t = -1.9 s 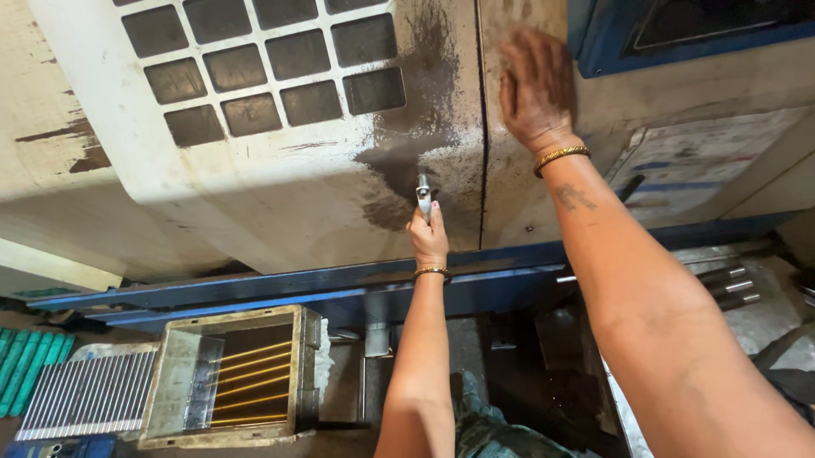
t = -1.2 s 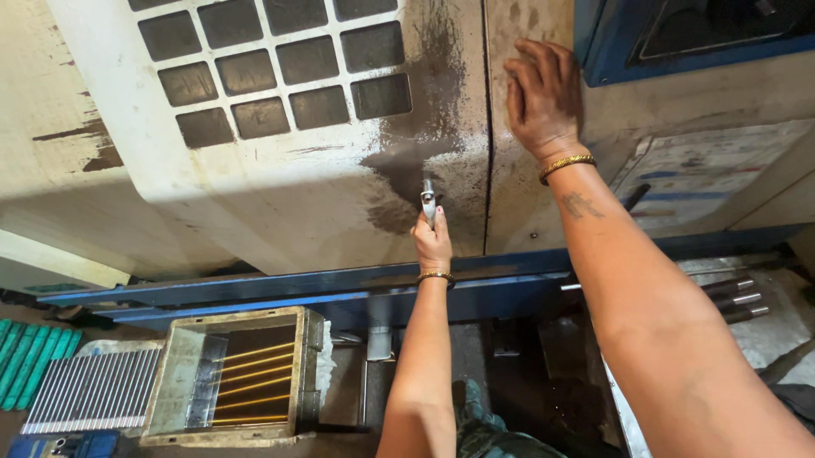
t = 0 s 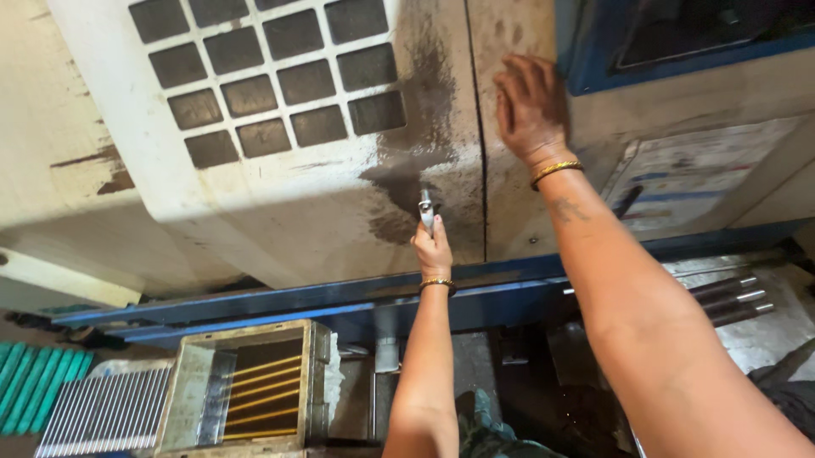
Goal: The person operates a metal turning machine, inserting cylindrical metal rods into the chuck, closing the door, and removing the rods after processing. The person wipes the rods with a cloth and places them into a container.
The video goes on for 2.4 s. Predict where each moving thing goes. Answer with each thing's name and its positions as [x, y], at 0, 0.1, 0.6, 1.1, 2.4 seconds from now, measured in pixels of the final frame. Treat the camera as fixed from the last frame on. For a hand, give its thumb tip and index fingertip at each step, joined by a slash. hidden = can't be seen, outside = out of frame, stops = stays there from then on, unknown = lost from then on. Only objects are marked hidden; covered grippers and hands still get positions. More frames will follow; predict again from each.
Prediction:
left hand: [437, 215]/[438, 220] [438, 216]/[438, 218] [436, 219]/[437, 223] [431, 221]/[428, 221] [422, 218]/[420, 218]
right hand: [501, 93]/[500, 79] [503, 94]/[501, 79] [504, 105]/[503, 86] [502, 110]/[502, 88] [496, 109]/[496, 87]

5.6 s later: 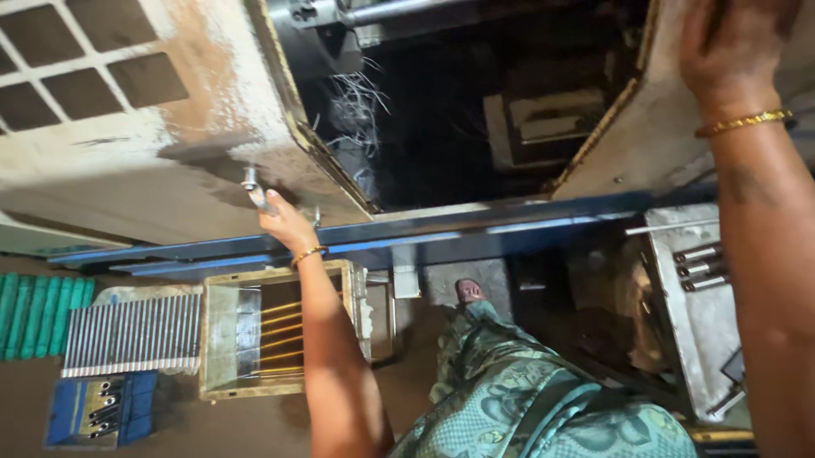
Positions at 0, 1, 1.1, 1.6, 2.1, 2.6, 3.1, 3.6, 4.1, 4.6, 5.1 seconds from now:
white sliding machine door with window grid: [108, 127] [76, 41] [81, 36] [90, 48] [82, 49] [72, 54] [64, 58] [61, 67] [55, 102] [208, 103] [368, 138]
shiny silver metal rod: [414, 6] [414, 6] [414, 6] [451, 4] [449, 5] [453, 8] [450, 13] [470, 40] [473, 101] [623, 170] outside
left hand: [269, 192]/[275, 197] [273, 211]/[287, 225] [273, 214]/[287, 227] [276, 224]/[291, 234] [277, 223]/[293, 232] [276, 220]/[292, 229] [277, 220]/[291, 229] [279, 220]/[289, 222] [271, 205]/[276, 206] [271, 179]/[285, 200] [289, 171]/[289, 181]

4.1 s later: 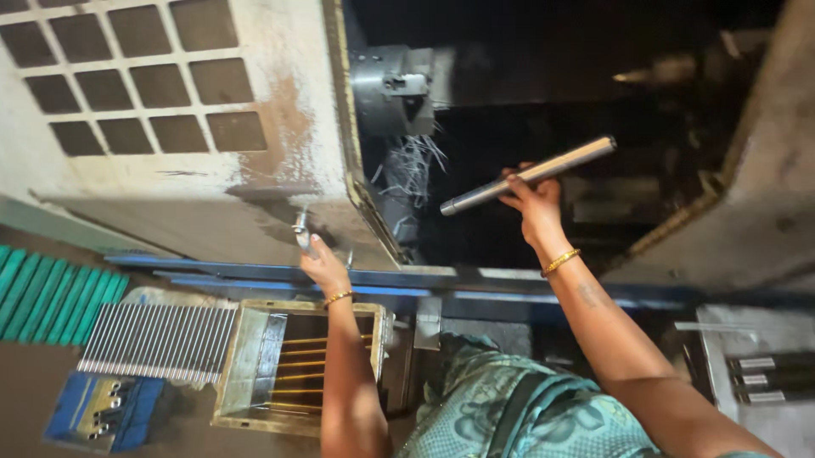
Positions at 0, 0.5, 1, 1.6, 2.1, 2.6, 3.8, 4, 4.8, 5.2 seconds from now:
white sliding machine door with window grid: [178, 146] [259, 138] [342, 177] [193, 190] stops
shiny silver metal rod: [528, 176] [673, 273] outside outside outside [809, 455] [809, 455] [809, 455] [809, 455] hidden
dark metal rod with shiny ends: hidden hidden outside outside outside outside outside [790, 388] [598, 268] [554, 225]
left hand: [315, 236]/[318, 237] [319, 210]/[327, 232] [339, 208]/[336, 216] [415, 277]/[408, 263] [524, 348]/[524, 328] [547, 396]/[548, 400] [483, 419]/[484, 425] [456, 419]/[458, 421] [441, 387]/[443, 379] [356, 309]/[348, 302]
right hand: [514, 179]/[522, 167] [634, 276]/[654, 261] outside outside outside [750, 371]/[747, 356] outside [756, 377]/[775, 368] [565, 291]/[569, 269] [532, 234]/[544, 222]

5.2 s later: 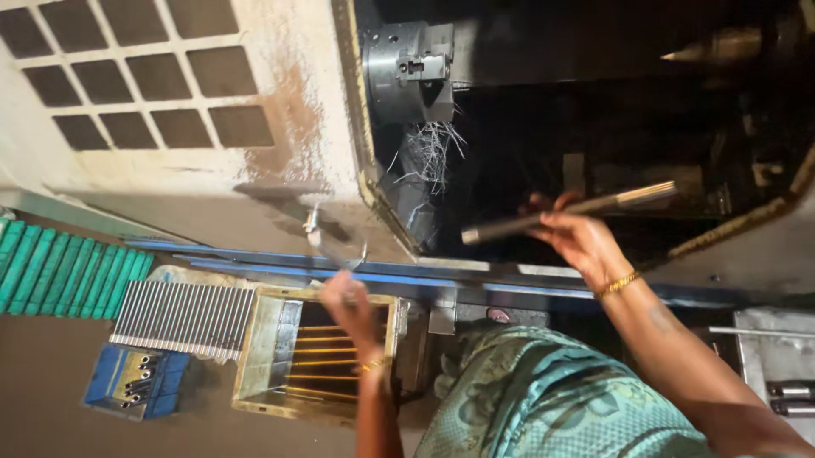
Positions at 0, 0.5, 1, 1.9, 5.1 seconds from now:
white sliding machine door with window grid: [182, 137] [167, 156] [171, 175] [164, 163] [199, 74]
dark metal rod with shiny ends: [569, 212] [579, 84] [554, 65] [547, 43] [522, 34]
left hand: [358, 283]/[349, 275] [319, 250]/[316, 253] [313, 281]/[307, 281] [315, 275]/[305, 278] [290, 155]/[291, 160]
right hand: [545, 220]/[560, 208] [549, 98]/[573, 81] [533, 92]/[548, 78] [531, 71]/[544, 65] [705, 65]/[729, 47]

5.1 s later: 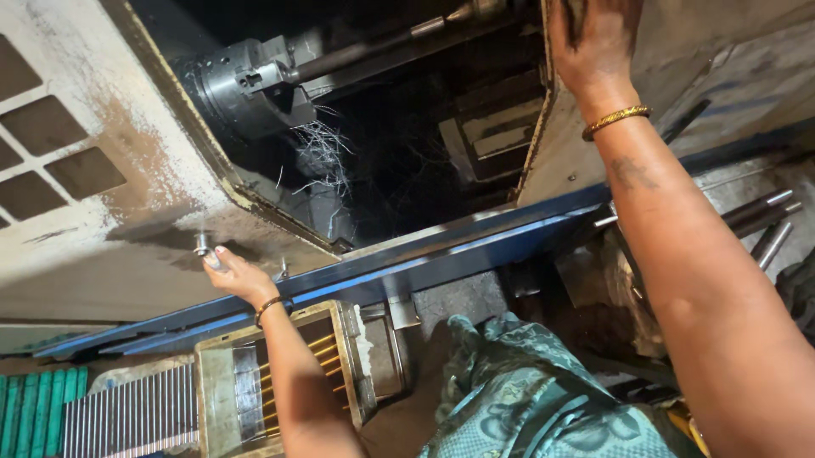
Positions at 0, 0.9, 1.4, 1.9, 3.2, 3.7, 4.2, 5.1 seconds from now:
white sliding machine door with window grid: [83, 210] [84, 195] [112, 186] [124, 175] [315, 117] [374, 126] [403, 119] [533, 145]
left hand: [219, 247]/[223, 250] [231, 232]/[229, 233] [237, 217]/[234, 218] [263, 213]/[261, 214] [396, 168]/[394, 173] [439, 163]/[435, 167] [453, 163]/[447, 164] [449, 169]/[450, 181]
right hand: [564, 13]/outside [558, 12]/outside [583, 92]/[585, 67] outside [665, 335]/[669, 329] [669, 337]/[678, 335] [666, 334]/[676, 334] [669, 316]/[669, 315]

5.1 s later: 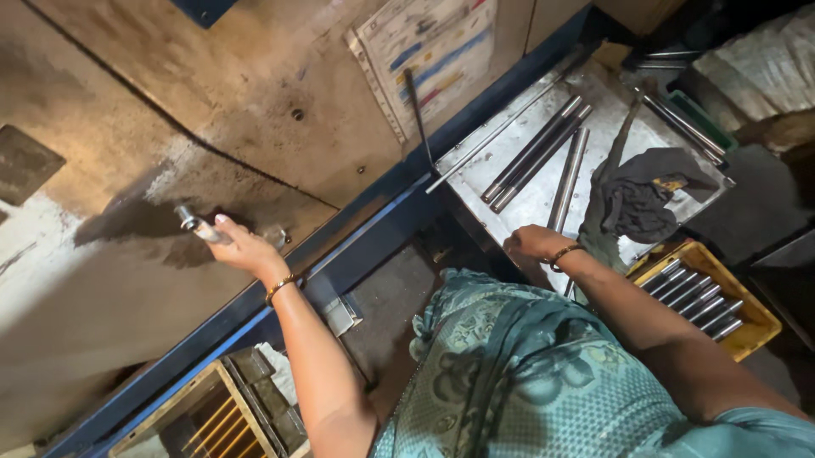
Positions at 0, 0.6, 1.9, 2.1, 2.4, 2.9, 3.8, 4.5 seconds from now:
white sliding machine door with window grid: [89, 235] [122, 206] [149, 208] stops
shiny silver metal rod: [568, 184] [567, 189] [505, 210] [500, 213] [510, 197] [503, 193] [474, 171] [486, 171]
dark gray cloth: [647, 193] [647, 193] [647, 193] [647, 193] [647, 193] [643, 173] [487, 175] [505, 181]
left hand: [217, 218]/[229, 227] [216, 221]/[223, 224] [508, 239]/[503, 200] [517, 213]/[506, 192] [517, 195]/[503, 186] [510, 185]/[498, 181] [528, 180]/[494, 166] [536, 182]/[500, 167]
right hand: [510, 248]/[515, 245] [552, 200]/[563, 185] [523, 195]/[516, 197] [520, 194]/[510, 208] [548, 199]/[555, 200] [688, 165]/[686, 158] [485, 184]/[494, 159] [501, 195]/[508, 170]

